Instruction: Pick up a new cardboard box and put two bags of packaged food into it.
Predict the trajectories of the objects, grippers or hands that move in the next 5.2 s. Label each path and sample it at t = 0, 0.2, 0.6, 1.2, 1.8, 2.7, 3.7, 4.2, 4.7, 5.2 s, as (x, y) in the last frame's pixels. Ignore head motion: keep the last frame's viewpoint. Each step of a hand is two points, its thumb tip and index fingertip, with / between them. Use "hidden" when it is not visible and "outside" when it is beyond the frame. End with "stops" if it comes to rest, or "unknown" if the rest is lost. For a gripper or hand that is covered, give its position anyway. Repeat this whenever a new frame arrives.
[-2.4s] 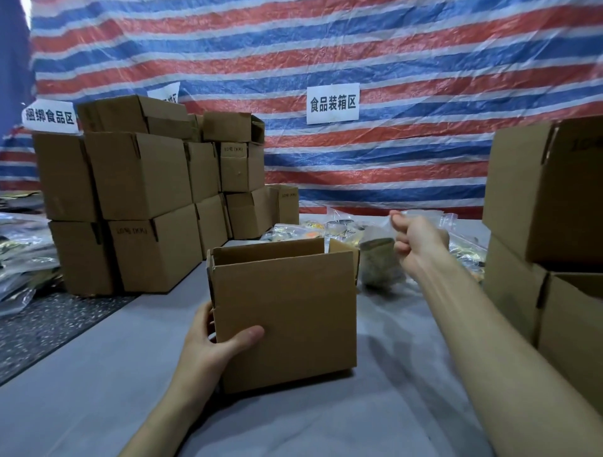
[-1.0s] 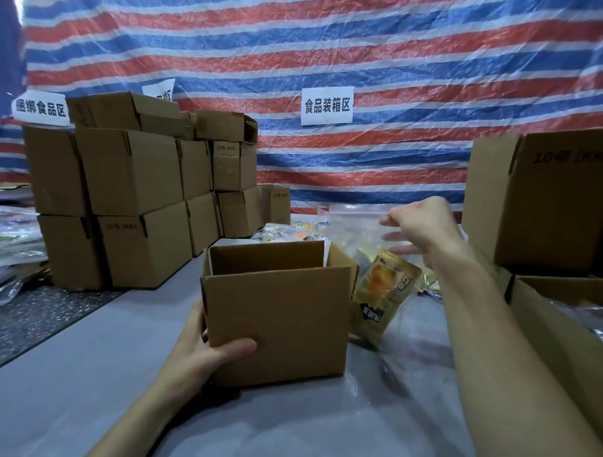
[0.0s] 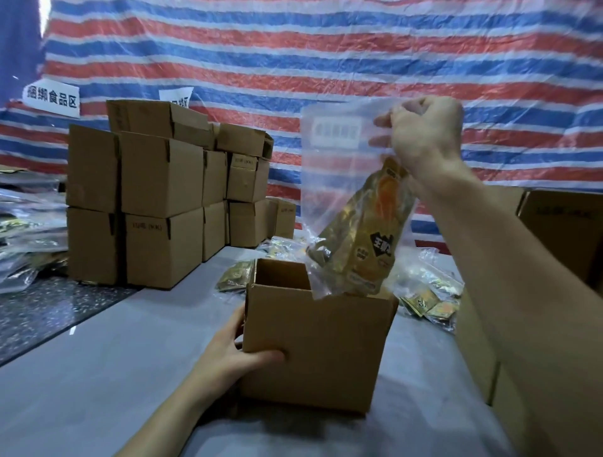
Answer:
open brown cardboard box: (318, 339) (318, 339) (317, 340) (316, 343) (319, 339) (320, 342) (290, 319) (278, 316) (278, 315) (283, 316)
clear bag of gold food packets: (358, 212) (349, 217) (333, 222) (312, 267) (309, 289) (298, 297) (308, 283) stops
clear bag of gold food packets: hidden hidden hidden hidden hidden hidden hidden (341, 278) (346, 293) (358, 325)
left hand: (282, 358)/(269, 307) (282, 363)/(269, 309) (283, 358)/(267, 306) (283, 360)/(270, 315) (292, 374)/(263, 313) (294, 374)/(270, 310) (278, 355)/(244, 299) (265, 358)/(235, 295) (266, 352)/(236, 293) (270, 355)/(241, 295)
right hand: (403, 107)/(389, 114) (391, 109)/(383, 118) (371, 121)/(364, 127) (341, 247)/(339, 255) (336, 289)/(332, 293) (306, 288)/(315, 300) (362, 294)/(358, 284) (328, 299)/(324, 289) (361, 298)/(355, 302) (364, 296)/(385, 292)

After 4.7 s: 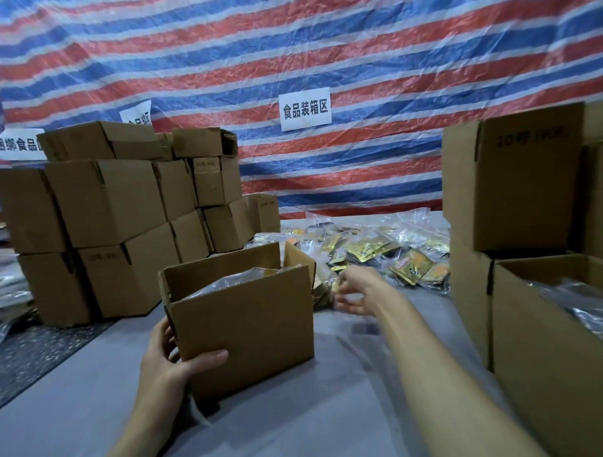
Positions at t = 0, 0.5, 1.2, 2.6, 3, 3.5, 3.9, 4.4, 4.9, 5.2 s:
open brown cardboard box: (240, 322) (245, 322) (249, 323) (281, 333) (281, 334) (282, 334) (283, 337) (284, 335) (285, 339) (286, 340)
clear bag of gold food packets: (325, 278) (344, 310) (352, 325) (295, 184) (219, 200) (211, 202) (120, 272) (147, 278) (212, 275) (222, 287)
left hand: (223, 369)/(195, 307) (227, 371)/(201, 309) (228, 369)/(201, 308) (242, 383)/(226, 317) (242, 379)/(223, 307) (243, 377)/(222, 307) (243, 376)/(224, 308) (242, 377)/(225, 311) (242, 388)/(229, 320) (242, 386)/(228, 321)
right hand: (341, 281)/(337, 285) (344, 277)/(368, 268) (355, 300)/(350, 304) (334, 83)/(334, 88) (250, 87)/(255, 88) (246, 111)/(250, 106) (210, 197)/(210, 197) (266, 237)/(273, 247) (294, 253)/(291, 274) (305, 281)/(304, 292)

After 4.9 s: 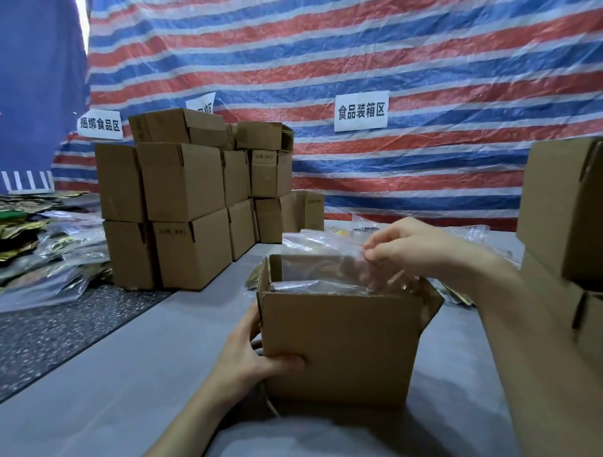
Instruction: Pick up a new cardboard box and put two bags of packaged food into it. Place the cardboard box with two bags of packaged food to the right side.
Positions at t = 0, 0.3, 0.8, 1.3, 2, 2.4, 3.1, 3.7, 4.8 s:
open brown cardboard box: (341, 336) (342, 337) (340, 335) (337, 335) (337, 343) (377, 361) hidden hidden outside
clear bag of gold food packets: (330, 261) (325, 274) (324, 278) (314, 282) (360, 305) (360, 305) hidden hidden hidden
left hand: (299, 375)/(285, 309) (299, 373)/(284, 309) (301, 369)/(285, 309) (301, 370)/(287, 307) (292, 354)/(292, 326) (314, 329)/(321, 333) unknown
right hand: (364, 253)/(359, 273) (369, 283)/(368, 293) (325, 231)/(331, 250) (309, 239)/(317, 266) (392, 311)/(398, 256) (396, 427)/(434, 326) outside outside outside

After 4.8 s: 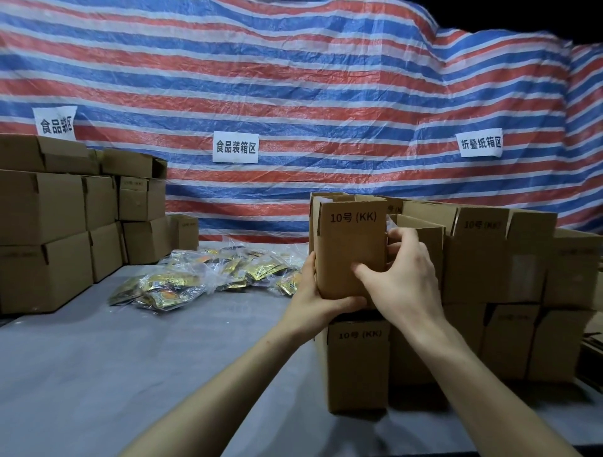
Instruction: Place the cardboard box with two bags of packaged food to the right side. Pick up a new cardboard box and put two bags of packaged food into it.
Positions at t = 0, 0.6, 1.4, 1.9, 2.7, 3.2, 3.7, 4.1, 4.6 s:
open brown cardboard box: (351, 250) (325, 231) stops
open brown cardboard box: (36, 207) (36, 207) (36, 207) (39, 208) (40, 185) (84, 228) (102, 281) (137, 296) (144, 300)
clear bag of gold food packets: (170, 288) (170, 288) (170, 288) (170, 288) (170, 288) (170, 288) (181, 290) (217, 299) (215, 295)
left hand: (364, 301)/(329, 250) (259, 269)/(265, 274) (154, 338)/(146, 352) (68, 221)/(36, 189) (45, 165)/(27, 157) (84, 218)/(67, 210) (105, 289)/(93, 284) (131, 294)/(111, 270) (139, 313)/(97, 287)
right hand: (354, 259)/(388, 226) (250, 227)/(258, 229) (197, 285)/(197, 285) (194, 288)/(191, 291) (193, 285)/(190, 290) (193, 289)/(193, 289) (189, 293)/(193, 292) (228, 294)/(235, 286) (235, 264)/(229, 268)

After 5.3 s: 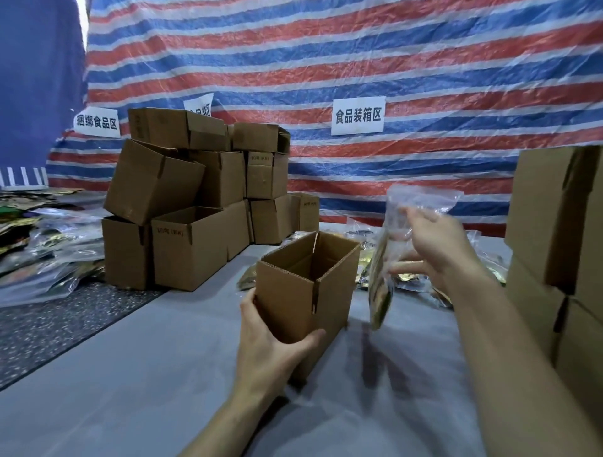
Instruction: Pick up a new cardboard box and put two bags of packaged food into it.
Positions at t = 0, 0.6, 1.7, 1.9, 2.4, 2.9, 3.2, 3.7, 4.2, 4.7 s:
open brown cardboard box: (306, 297) (308, 298) (319, 315) (331, 321) (340, 325) (345, 325) (349, 321) (339, 324) (338, 328) (342, 324)
clear bag of gold food packets: (394, 259) (396, 178) (312, 264) (315, 263) (336, 253) (337, 275) (332, 292) (317, 304) hidden hidden
left hand: (328, 336)/(267, 284) (332, 340)/(270, 285) (317, 343)/(274, 283) (318, 351)/(281, 285) (317, 355)/(289, 288) (320, 357)/(289, 280) (320, 365)/(295, 286) (320, 361)/(293, 285) (314, 355)/(294, 285) (311, 365)/(295, 297)
right hand: (407, 210)/(401, 212) (414, 161)/(401, 151) (325, 210)/(306, 237) (352, 250)/(316, 206) (337, 232)/(349, 230) (377, 257)/(374, 275) (354, 290)/(341, 294) (311, 295)/(302, 299) (308, 258)/(332, 270) (336, 202)/(338, 245)

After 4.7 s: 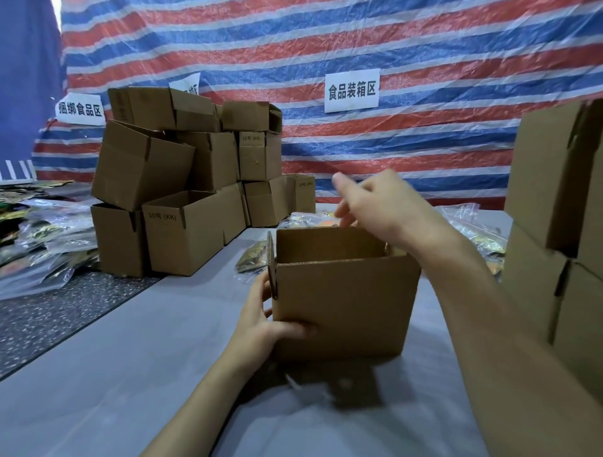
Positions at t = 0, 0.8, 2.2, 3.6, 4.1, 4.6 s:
open brown cardboard box: (341, 297) (275, 282) (295, 284) hidden hidden hidden
left hand: (311, 340)/(293, 275) (255, 309)/(243, 266) (266, 321)/(263, 276) unknown
right hand: (330, 174)/(334, 219) (363, 262)/(351, 269) (393, 206)/(379, 225) unknown

